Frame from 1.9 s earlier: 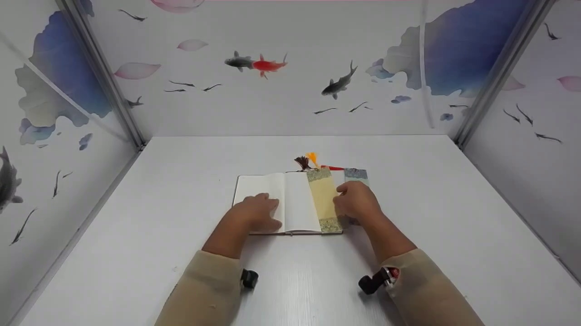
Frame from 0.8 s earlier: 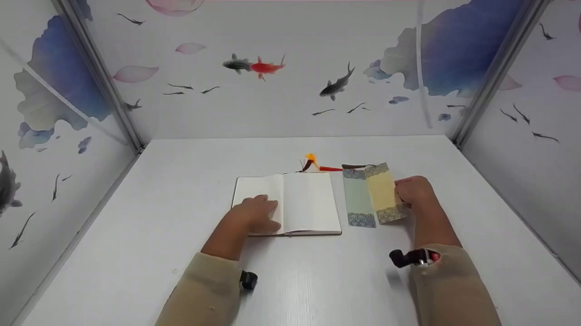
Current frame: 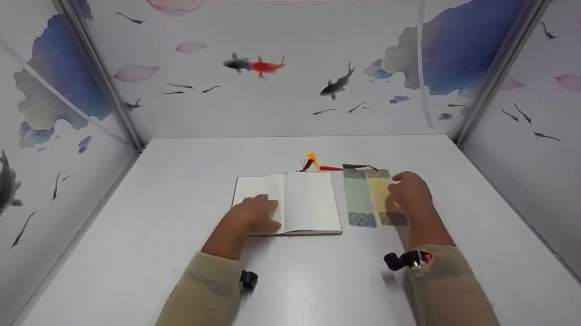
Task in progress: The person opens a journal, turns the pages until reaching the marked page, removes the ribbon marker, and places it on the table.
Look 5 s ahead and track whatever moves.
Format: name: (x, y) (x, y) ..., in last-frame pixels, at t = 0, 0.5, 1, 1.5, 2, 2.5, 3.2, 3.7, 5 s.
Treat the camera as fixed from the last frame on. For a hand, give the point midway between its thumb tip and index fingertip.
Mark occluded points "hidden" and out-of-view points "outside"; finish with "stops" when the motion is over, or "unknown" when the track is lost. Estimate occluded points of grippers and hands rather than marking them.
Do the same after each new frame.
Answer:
right hand: (394, 185) (337, 193) (325, 212) (322, 219) (326, 225) (326, 211) (309, 194) (309, 191) (323, 216)

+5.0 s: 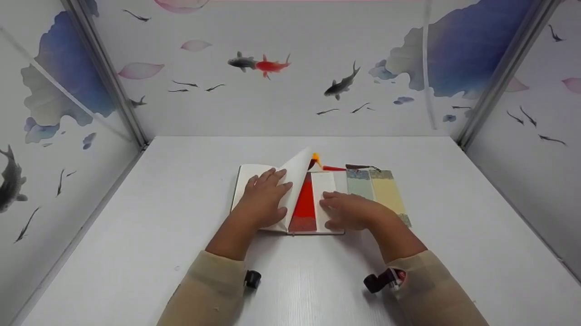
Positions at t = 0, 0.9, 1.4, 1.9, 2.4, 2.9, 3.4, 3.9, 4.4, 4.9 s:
red bookmark with tassel: (304, 203) (304, 203) (304, 203) (304, 203) (301, 201) (310, 202) (321, 202) (323, 201) (327, 201) (332, 199)
left hand: (295, 196) (293, 205) (287, 212) (286, 216) unknown

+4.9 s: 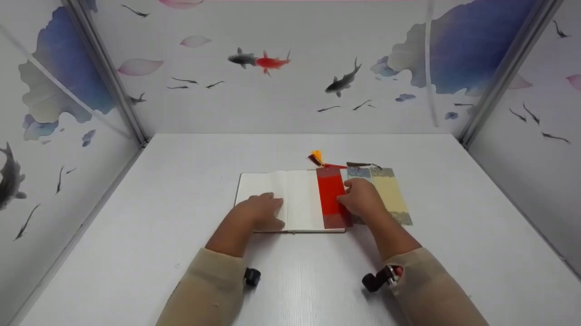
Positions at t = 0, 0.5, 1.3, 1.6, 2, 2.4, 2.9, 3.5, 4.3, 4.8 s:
red bookmark with tassel: (333, 197) (343, 189) (412, 188) (419, 195) stops
right hand: (345, 194) (359, 182) (428, 183) (435, 189) unknown

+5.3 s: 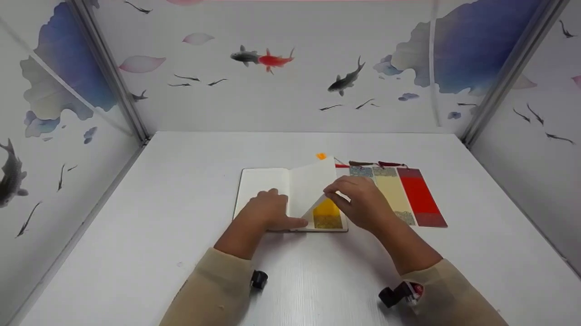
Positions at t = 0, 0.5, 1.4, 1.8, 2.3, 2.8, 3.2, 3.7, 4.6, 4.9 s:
golden yellow bookmark with tassel: (327, 211) (327, 211) (327, 211) (327, 211) (327, 211) (327, 211) (327, 211) (319, 198) (327, 199) (329, 200)
left hand: (299, 213) (302, 193) (303, 197) (297, 192) (292, 191) (289, 205) (289, 208) stops
right hand: (329, 196) (333, 198) (333, 216) (333, 216) unknown

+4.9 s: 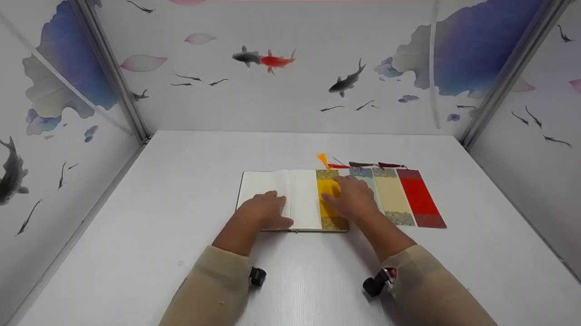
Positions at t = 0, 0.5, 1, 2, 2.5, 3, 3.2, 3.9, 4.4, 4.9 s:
golden yellow bookmark with tassel: (331, 199) (333, 198) (338, 193) hidden hidden hidden hidden (446, 201) stops
right hand: (331, 191) (342, 193) (354, 184) unknown

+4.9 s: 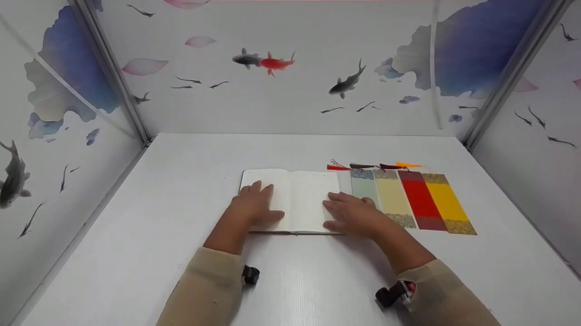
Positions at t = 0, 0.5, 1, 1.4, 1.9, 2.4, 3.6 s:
brown journal with white pages: (292, 202) (293, 202) (293, 199) (301, 198) (313, 195) (316, 195) (317, 202)
left hand: (281, 199) (264, 192) (268, 176) (283, 172) (315, 182) (324, 191) (314, 219)
right hand: (328, 215) (328, 214) (328, 215) (328, 215) (325, 196) (326, 181) (328, 217)

